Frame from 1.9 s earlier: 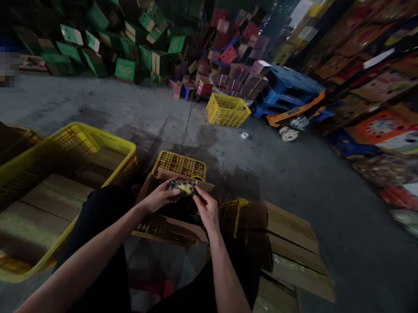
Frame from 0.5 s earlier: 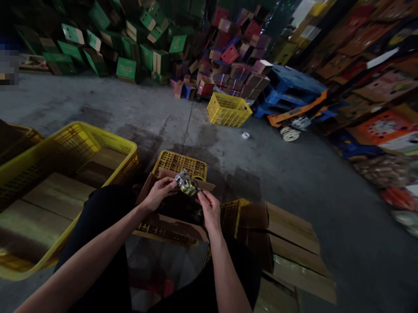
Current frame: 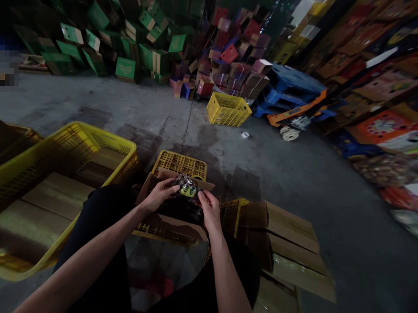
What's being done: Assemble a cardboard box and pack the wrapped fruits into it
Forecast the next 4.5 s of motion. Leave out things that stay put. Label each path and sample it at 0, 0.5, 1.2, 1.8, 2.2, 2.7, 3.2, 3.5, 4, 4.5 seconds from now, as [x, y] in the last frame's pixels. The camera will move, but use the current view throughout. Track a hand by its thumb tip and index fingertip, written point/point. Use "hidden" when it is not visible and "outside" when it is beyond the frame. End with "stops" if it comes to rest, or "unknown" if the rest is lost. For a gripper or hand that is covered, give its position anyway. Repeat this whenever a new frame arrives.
left hand: [180, 187]/[183, 180] [179, 186]/[181, 185] [183, 193]/[185, 182] [179, 187]/[180, 187] [182, 190]/[184, 181] [183, 192]/[185, 191] [181, 190]/[182, 184] [180, 187]/[184, 187] [180, 187]/[183, 189] [179, 186]/[181, 186]

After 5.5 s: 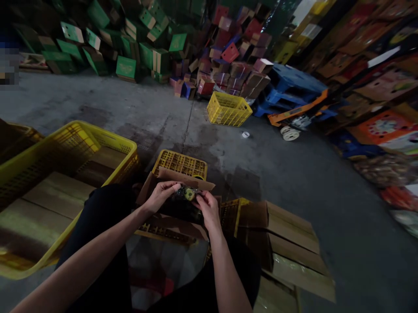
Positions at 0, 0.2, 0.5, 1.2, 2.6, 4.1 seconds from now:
left hand: [180, 185]/[184, 186] [179, 185]/[182, 189] [178, 183]/[181, 179] [182, 190]/[180, 177] [180, 187]/[181, 181] [176, 181]/[180, 178]
right hand: [197, 194]/[198, 194] [196, 193]/[196, 194] [200, 192]/[200, 193] [196, 199]/[193, 196] [198, 192]/[197, 190] [191, 198]/[191, 188]

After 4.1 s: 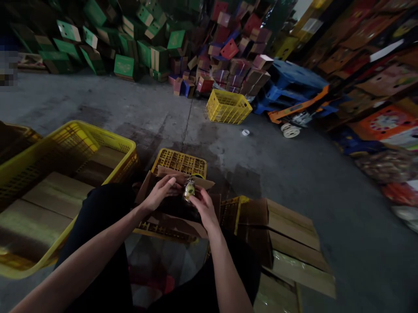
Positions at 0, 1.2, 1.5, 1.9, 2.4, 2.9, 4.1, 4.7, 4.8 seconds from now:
yellow fruit in printed plastic wrap: [189, 190] [191, 198] [191, 198] hidden hidden hidden hidden hidden hidden
yellow fruit in printed plastic wrap: hidden hidden hidden hidden hidden [177, 201] [186, 186] [190, 189] [189, 189]
left hand: [174, 179]/[178, 177] [159, 202]/[165, 203] [161, 204]/[166, 204] [161, 206]/[167, 201] [159, 207]/[166, 201] [179, 192]/[183, 192] [177, 182]/[175, 184] [180, 190]/[178, 185] [180, 189]/[178, 185]
right hand: [190, 196]/[190, 186] [194, 199]/[191, 191] [192, 197]/[191, 188] [192, 199]/[189, 193] [192, 199]/[189, 194] [191, 201]/[186, 188] [198, 190]/[200, 191] stops

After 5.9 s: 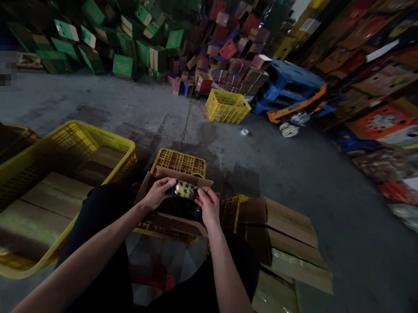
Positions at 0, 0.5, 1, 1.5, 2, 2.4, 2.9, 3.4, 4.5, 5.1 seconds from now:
left hand: [175, 180]/[176, 182] [180, 189]/[178, 182] [179, 190]/[179, 180] [173, 176]/[180, 181] [181, 191]/[183, 177] [181, 194]/[183, 181] [182, 195]/[184, 184] [181, 188]/[182, 186] [179, 185]/[178, 183] [179, 183]/[178, 176]
right hand: [200, 189]/[200, 190] [199, 190]/[198, 188] [195, 191]/[197, 191] [195, 193]/[196, 194] [196, 191]/[195, 185] [196, 193]/[196, 190] [193, 197]/[192, 194] [192, 198]/[191, 195] [198, 193]/[195, 190] [193, 190]/[193, 191]

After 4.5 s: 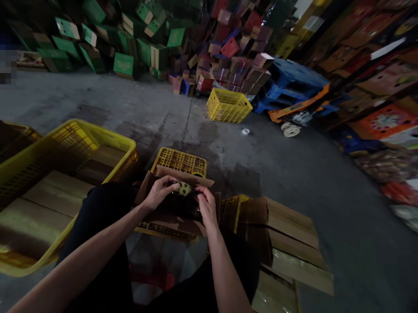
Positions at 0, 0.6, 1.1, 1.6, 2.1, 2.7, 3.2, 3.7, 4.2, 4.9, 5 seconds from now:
yellow fruit in printed plastic wrap: [184, 189] [184, 188] [182, 188] [182, 188] [182, 189] [188, 186] [185, 186] [186, 189] [181, 197] stops
left hand: [179, 185]/[178, 183] [179, 182]/[179, 175] [184, 193]/[185, 183] [185, 196]/[182, 182] [185, 197]/[183, 182] [177, 183]/[176, 184] [178, 183]/[177, 185] [179, 183]/[181, 186] [181, 185]/[183, 187] stops
right hand: [198, 192]/[195, 190] [194, 190]/[194, 191] [190, 192]/[191, 185] [192, 192]/[193, 186] [193, 190]/[192, 190] [201, 187]/[201, 187] [193, 189]/[192, 184] [185, 195]/[186, 182] [182, 196]/[179, 193] [188, 192]/[187, 191] [189, 192]/[188, 191]

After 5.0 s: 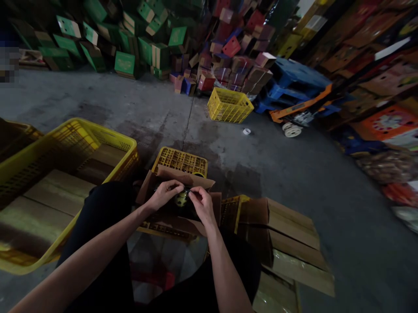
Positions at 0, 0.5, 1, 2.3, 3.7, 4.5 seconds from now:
yellow fruit in printed plastic wrap: [182, 198] [184, 193] [184, 195] [190, 188] [187, 187] [186, 187]
left hand: [183, 187]/[185, 188] [188, 200]/[190, 193] [187, 201]/[188, 192] [184, 191]/[183, 185] [179, 181]/[183, 182] [181, 189]/[180, 180]
right hand: [190, 192]/[190, 191] [193, 191]/[193, 188] [192, 192]/[190, 191] [200, 188]/[198, 188] [197, 190]/[196, 186] [197, 189]/[201, 179]

